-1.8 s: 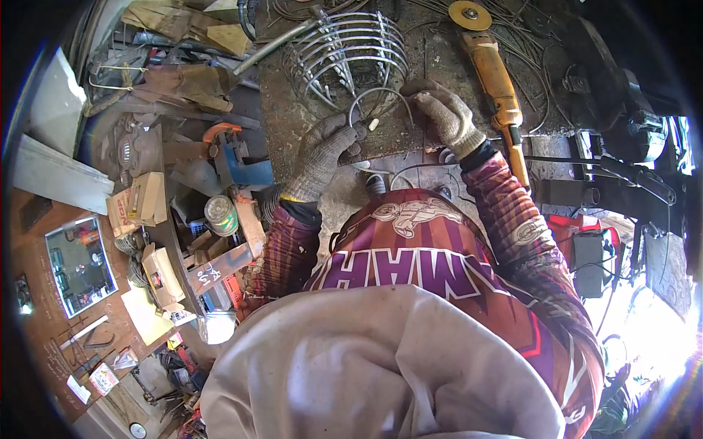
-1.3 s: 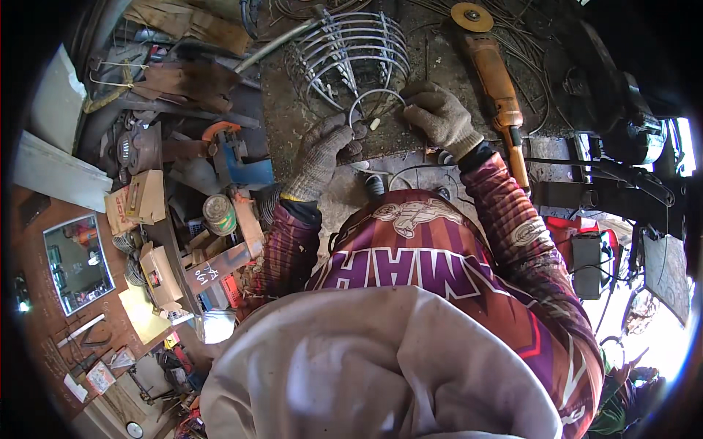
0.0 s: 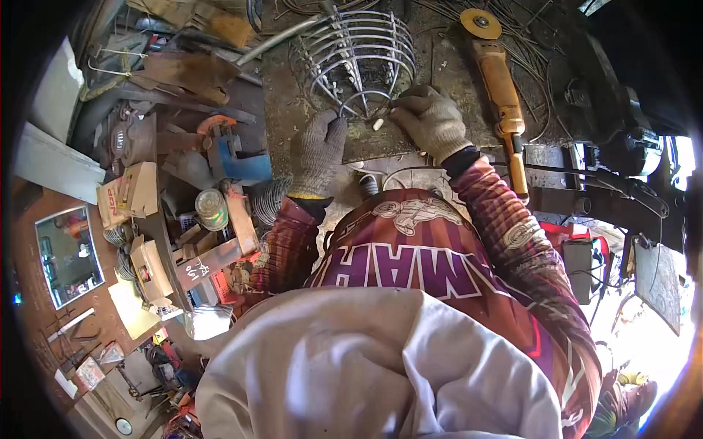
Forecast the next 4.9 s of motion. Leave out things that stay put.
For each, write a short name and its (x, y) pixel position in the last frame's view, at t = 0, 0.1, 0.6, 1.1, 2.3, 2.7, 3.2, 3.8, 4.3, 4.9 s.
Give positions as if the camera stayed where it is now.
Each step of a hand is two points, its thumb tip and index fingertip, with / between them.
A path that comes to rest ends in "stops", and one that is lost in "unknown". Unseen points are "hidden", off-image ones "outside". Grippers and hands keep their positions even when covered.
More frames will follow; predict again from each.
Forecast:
small C-shaped metal wire: (366, 92) (364, 92) (371, 93) (431, 78) (477, 150) (475, 156) (452, 203) (449, 294) (479, 326) (511, 295)
left hand: (342, 123)/(333, 116) (340, 123)/(333, 116) (346, 129)/(342, 129) (379, 119)/(383, 122) (443, 152)/(444, 140) (449, 154)/(453, 146) (436, 185)/(429, 193) (437, 281)/(428, 285) (451, 315)/(454, 298) (476, 270)/(486, 251)
right hand: (397, 113)/(400, 103) (396, 114)/(400, 104) (405, 117)/(404, 106) (461, 123)/(448, 115) (497, 167)/(486, 179) (494, 172)/(477, 175) (458, 227)/(450, 210) (448, 300)/(446, 286) (478, 334)/(474, 323) (505, 305)/(504, 293)

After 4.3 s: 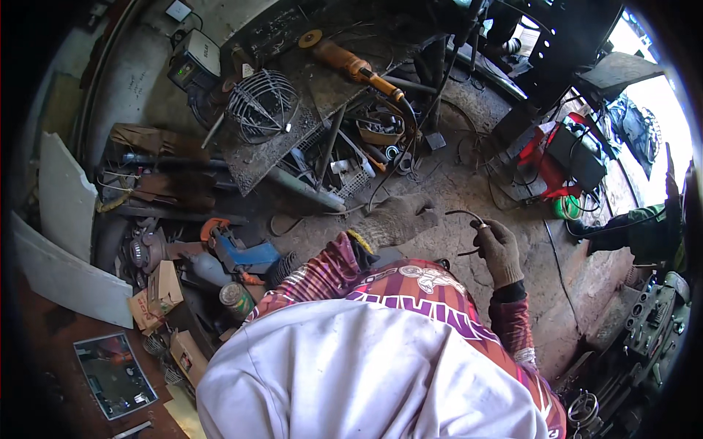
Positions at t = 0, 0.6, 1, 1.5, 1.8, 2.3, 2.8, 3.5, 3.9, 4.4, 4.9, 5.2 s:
small C-shaped metal wire: (478, 221) (472, 166) (360, 110) (298, 124) (301, 127) (300, 126) (250, 150) (254, 149) stops
long curved metal wire: hidden hidden hidden hidden hidden hidden (350, 43) (287, 113) stops
left hand: (433, 219)/(431, 209) (413, 162)/(415, 149) (359, 120)/(372, 123) (302, 131)/(310, 133) (308, 135)/(314, 137) (307, 132)/(312, 136) (255, 146)/(265, 145) (259, 146)/(256, 146) stops
right hand: (482, 226)/(474, 224) (473, 175)/(467, 172) (366, 148)/(361, 133) (396, 64)/(414, 70) (405, 71)/(420, 74) (412, 59)/(424, 62) (382, 68)/(380, 67) (311, 104)/(319, 101) stops

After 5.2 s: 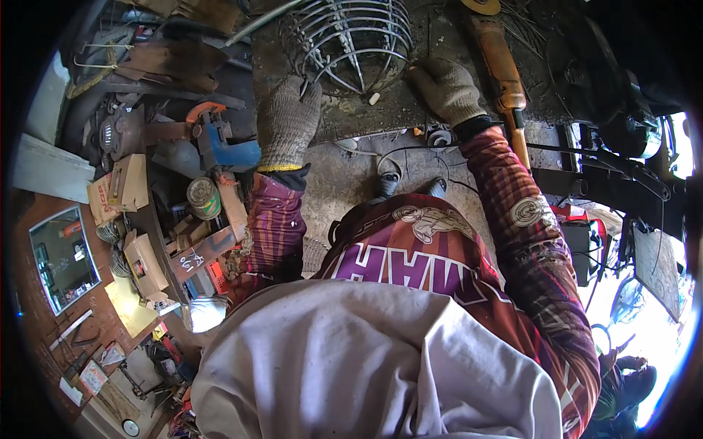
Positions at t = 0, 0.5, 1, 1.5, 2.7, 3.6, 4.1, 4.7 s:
small C-shaped metal wire: (304, 87) (287, 102) (281, 102) (317, 101) stops
long curved metal wire: (361, 50) (398, 38) (572, 90) (559, 78) (573, 83) (577, 74) stops
left hand: (316, 85)/(301, 85) (304, 93)/(298, 93) (295, 94)/(302, 92) (330, 105)/(323, 108) (331, 104)/(319, 105) (342, 102)/(325, 104) (336, 101)/(320, 110) (332, 102)/(321, 101)
right hand: (411, 72)/(417, 67) (443, 83)/(444, 74) (555, 136)/(547, 139) (530, 119)/(523, 125) (527, 117)/(524, 125) (532, 26)/(530, 20) (531, 14)/(532, 10) unknown

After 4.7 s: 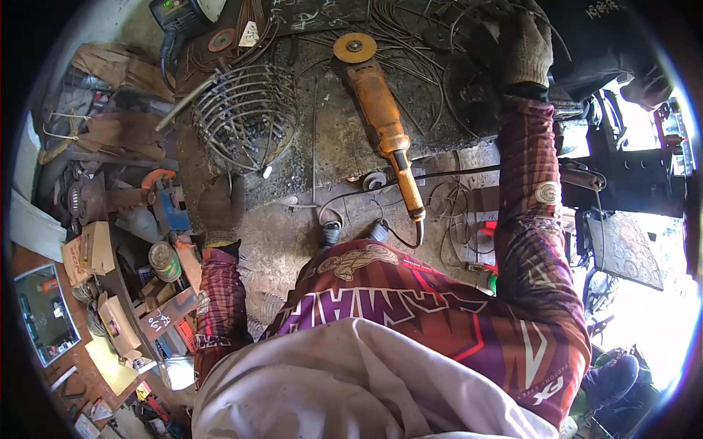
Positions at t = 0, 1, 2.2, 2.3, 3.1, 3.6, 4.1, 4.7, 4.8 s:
small C-shaped metal wire: (230, 182) (234, 181) (227, 180) (228, 181) (243, 169) (255, 171) (253, 169) (249, 177) (249, 179)
curved metal wire: (516, 5) (506, 14) (509, 89) (500, 82) (300, 7) (192, 34) (230, 65) (306, 1) (360, 0)
left hand: (240, 178)/(232, 177) (243, 175)/(234, 176) (240, 178)/(229, 182) (241, 178)/(233, 180) (250, 174)/(241, 179) (260, 180)/(250, 181) stops
right hand: (502, 16)/(501, 0) (507, 18)/(509, 13) (447, 107)/(458, 105) (446, 108)/(458, 104) (284, 79)/(275, 77) (236, 30)/(222, 34) (252, 43)/(252, 42) (317, 7)/outside (371, 12)/(377, 1)

